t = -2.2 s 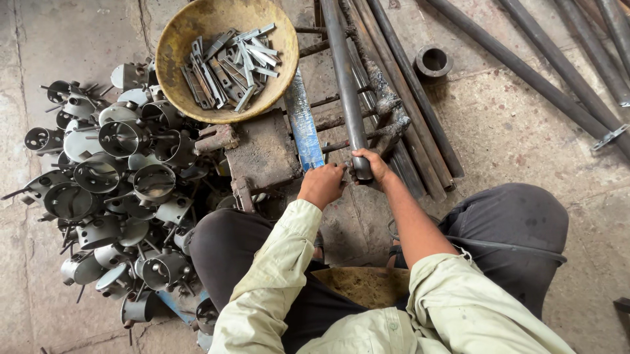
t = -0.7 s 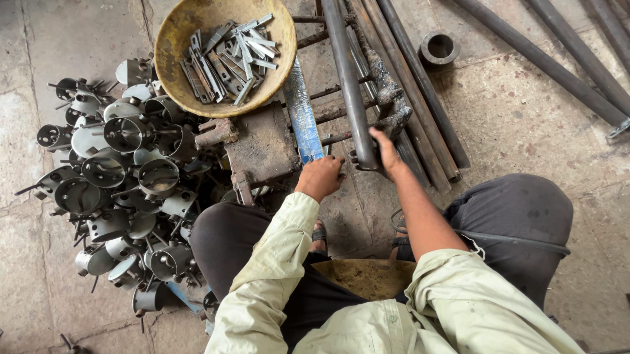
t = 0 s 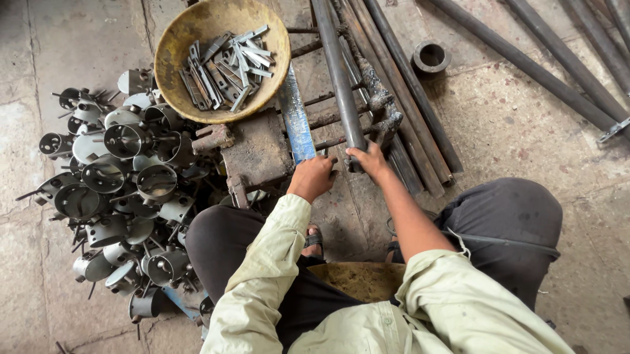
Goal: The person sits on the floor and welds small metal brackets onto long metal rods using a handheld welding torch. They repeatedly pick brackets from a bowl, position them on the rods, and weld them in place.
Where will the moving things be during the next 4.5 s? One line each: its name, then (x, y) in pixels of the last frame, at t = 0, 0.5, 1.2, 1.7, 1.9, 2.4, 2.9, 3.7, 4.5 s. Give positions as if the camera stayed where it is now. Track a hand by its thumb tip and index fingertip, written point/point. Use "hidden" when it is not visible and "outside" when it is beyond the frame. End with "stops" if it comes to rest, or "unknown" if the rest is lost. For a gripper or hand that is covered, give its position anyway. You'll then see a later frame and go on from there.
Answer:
bunch of flat metal brackets: (200, 84) (200, 84) (200, 84) (200, 84) (200, 84) (200, 84) (200, 84) (200, 84) (204, 61)
left hand: (333, 174)/(331, 163) (332, 173)/(329, 164) (332, 172)/(327, 164) (333, 173)/(326, 166) (332, 173)/(327, 164) (333, 173)/(329, 165) (331, 175)/(327, 166) (260, 126)/(257, 119) (215, 92)/(198, 91)
right hand: (348, 152)/(354, 147) (348, 148)/(366, 143) (352, 159)/(367, 143) (356, 161)/(359, 151) (356, 162)/(357, 155) (355, 163)/(355, 159) (350, 164)/(352, 162) (507, 172)/(503, 166) (569, 243)/(551, 243)

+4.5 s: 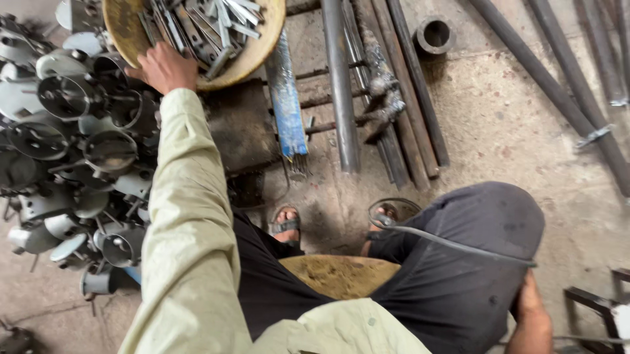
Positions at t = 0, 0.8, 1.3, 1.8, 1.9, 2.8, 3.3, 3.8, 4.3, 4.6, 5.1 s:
red and black welding electrode holder: hidden hidden hidden hidden (584, 223) (581, 181) (480, 151) (459, 145) (463, 145) (462, 149) (488, 165)
bunch of flat metal brackets: (169, 29) (185, 49) (193, 100) (242, 146) (249, 146) (242, 155) stops
flat metal bracket: hidden hidden hidden hidden hidden hidden hidden (362, 188) (366, 181) (337, 158) (375, 173)
left hand: (191, 58)/(169, 56) (201, 75)/(185, 67) (200, 94)/(175, 85) (221, 141)/(211, 128) (223, 151)/(214, 134) (267, 125)/(266, 125) (278, 120)/(262, 112) (343, 196)/(347, 178) (349, 188)/(351, 180) (334, 176)/(337, 181) (354, 190)/(355, 185)
right hand: (589, 273)/(565, 264) (586, 245)/(553, 234) (590, 241)/(555, 227) (590, 241)/(560, 225) (595, 242)/(565, 225) (609, 222)/(570, 172) (446, 171)/(506, 155) (428, 176)/(477, 144) (430, 177)/(475, 144) (435, 180)/(475, 148) (466, 184)/(484, 162)

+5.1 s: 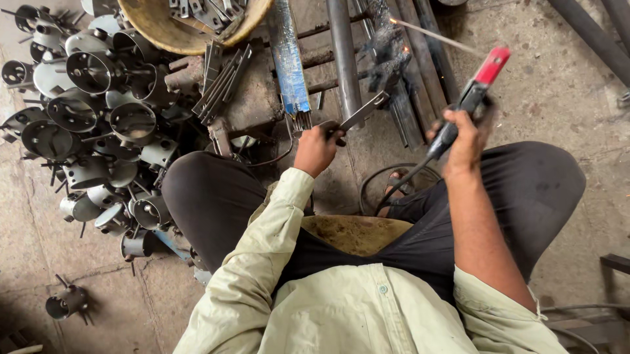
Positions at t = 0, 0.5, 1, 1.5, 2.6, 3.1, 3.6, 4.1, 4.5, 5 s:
red and black welding electrode holder: (472, 96) (419, 121) (402, 137) (401, 133) (432, 118) (414, 146) (407, 154) (404, 152) (420, 153) (385, 179)
flat metal bracket: (361, 113) (367, 133) (361, 138) (359, 135) stops
left hand: (340, 131)/(341, 126) (343, 141)/(343, 136) (326, 146)/(330, 136) (327, 146)/(330, 132) (333, 151)/(329, 134) (334, 153)/(330, 135) (335, 150)/(329, 134) stops
right hand: (449, 116)/(470, 96) (423, 127)/(408, 113) (400, 140)/(389, 136) (401, 139)/(391, 126) (417, 129)/(434, 106) (393, 176)/(424, 142) (391, 182)/(417, 148) (389, 181)/(413, 145) (403, 177)/(435, 146) (381, 204)/(395, 165)

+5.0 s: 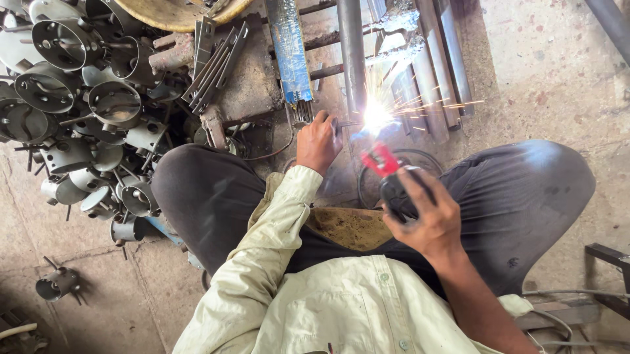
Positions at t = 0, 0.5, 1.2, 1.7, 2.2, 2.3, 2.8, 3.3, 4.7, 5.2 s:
red and black welding electrode holder: (396, 180) (432, 159) (431, 157) (430, 152) (431, 145) (456, 133) (467, 71) (389, 123) stops
flat metal bracket: (361, 123) (364, 123) (365, 121) (366, 120) (364, 121) (365, 121) (367, 125) (350, 124) (344, 121) (351, 119)
left hand: (337, 135)/(334, 122) (340, 133)/(335, 121) (341, 127)/(335, 121) (340, 129)/(336, 116) (340, 129)/(337, 118) (340, 130)/(336, 119) (337, 132)/(335, 120) (324, 129)/(321, 128) (331, 130)/(320, 123) (322, 122)/(323, 121)
right hand: (389, 204)/(409, 166) (409, 187)/(447, 153) (408, 186)/(445, 150) (410, 182)/(444, 144) (415, 172)/(446, 138) (438, 161)/(464, 133) (452, 136)/(486, 81) (396, 174)/(404, 120) (398, 168)/(401, 110) (403, 162)/(413, 106)

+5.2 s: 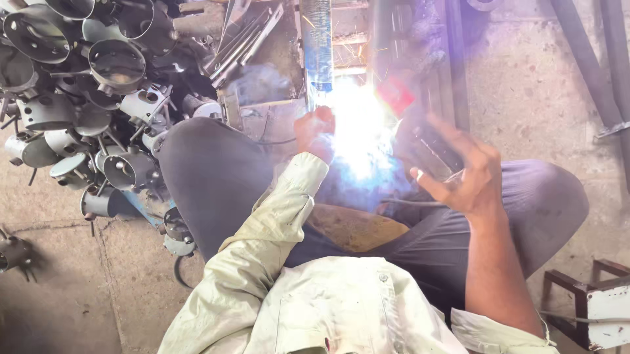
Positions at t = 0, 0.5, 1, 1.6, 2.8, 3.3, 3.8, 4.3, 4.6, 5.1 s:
red and black welding electrode holder: (415, 126) (499, 148) (421, 160) (405, 159) (424, 160) (418, 159) (417, 156) (418, 156) (419, 158) (421, 151)
flat metal bracket: (376, 121) (394, 119) stops
left hand: (333, 123)/(334, 122) (344, 99)/(331, 89) (318, 57)/(308, 57) (316, 57)/(305, 57) (327, 60)/(318, 61) stops
right hand: (420, 168)/(441, 115) (456, 176)/(499, 148) (395, 188)/(432, 152) (386, 188)/(419, 148) (401, 184)/(439, 159) (396, 183)/(424, 161) (395, 181)/(424, 158) (397, 180)/(425, 158) (399, 179)/(428, 154) (398, 177)/(437, 146)

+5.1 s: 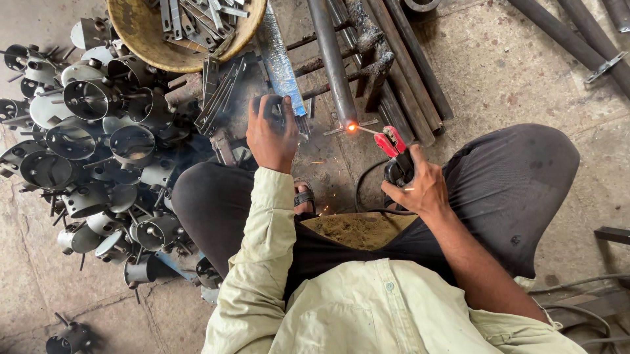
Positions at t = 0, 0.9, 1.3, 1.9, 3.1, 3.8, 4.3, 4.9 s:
long grey steel pipe: (331, 53) (331, 53) (331, 53) (331, 53) (331, 53) outside outside (522, 41)
red and black welding electrode holder: (399, 154) (401, 149) (397, 149) (396, 148) hidden hidden hidden (503, 256)
left hand: (286, 98)/(280, 102) (286, 97)/(279, 104) (286, 98)/(277, 101) (284, 99)/(273, 101) (284, 93)/(278, 97) (276, 84)/(270, 89) (324, 85)/(318, 90) outside
right hand: (386, 183)/(412, 145) (388, 175)/(408, 152) (386, 175)/(405, 150) (385, 174)/(404, 147) (446, 40)/(461, 1) (341, 24)/(335, 13) (569, 35)/outside (593, 173)/(616, 138)

